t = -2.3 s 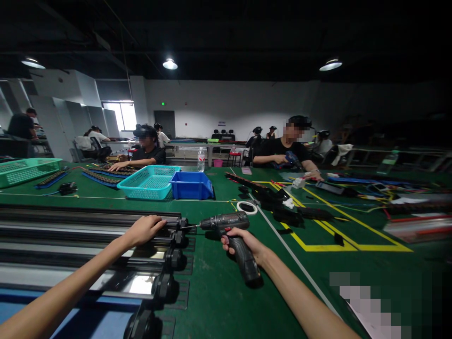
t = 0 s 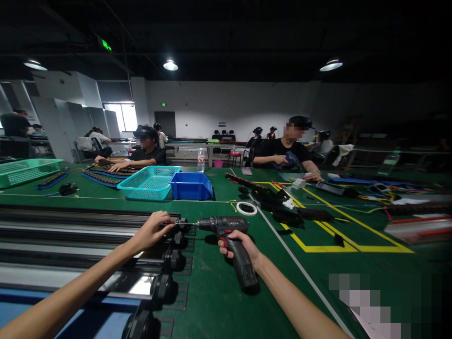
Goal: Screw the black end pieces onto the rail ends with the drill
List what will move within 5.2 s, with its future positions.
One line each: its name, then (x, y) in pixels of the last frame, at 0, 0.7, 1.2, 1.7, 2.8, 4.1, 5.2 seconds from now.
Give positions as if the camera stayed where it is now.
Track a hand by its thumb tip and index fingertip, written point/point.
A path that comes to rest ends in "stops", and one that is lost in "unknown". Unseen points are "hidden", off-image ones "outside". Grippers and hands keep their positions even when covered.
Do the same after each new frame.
left hand: (174, 226)/(175, 227) (167, 218)/(170, 214) (161, 221)/(157, 230) stops

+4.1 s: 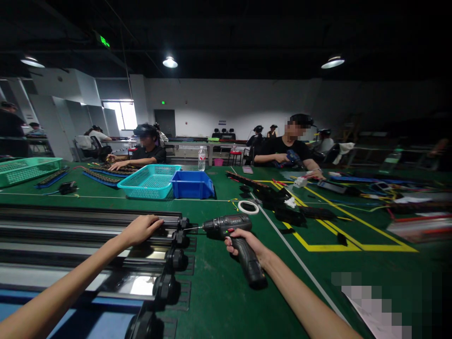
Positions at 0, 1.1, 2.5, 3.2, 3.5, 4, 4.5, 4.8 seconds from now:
left hand: (164, 221)/(159, 229) (164, 221)/(160, 229) (181, 228)/(183, 223) (178, 227)/(182, 226) (179, 228)/(183, 226) (163, 220)/(161, 226) (163, 221)/(159, 228) (163, 221)/(158, 228)

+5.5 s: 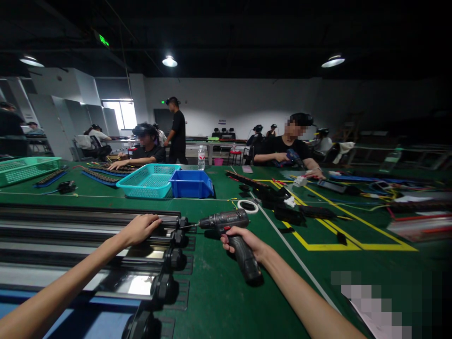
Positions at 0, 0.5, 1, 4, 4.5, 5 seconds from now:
black cordless drill: (232, 232) (232, 231) (231, 232) (226, 243) stops

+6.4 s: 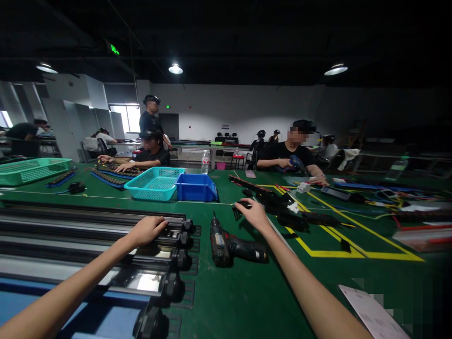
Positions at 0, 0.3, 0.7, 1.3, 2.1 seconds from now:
black tape roll with white side: (242, 209) (244, 211) (246, 214) (245, 214) (232, 206)
right hand: (238, 204)/(241, 202) (239, 209)/(241, 204) (241, 213)/(243, 208) (240, 213)/(243, 207) (232, 198)/(228, 196)

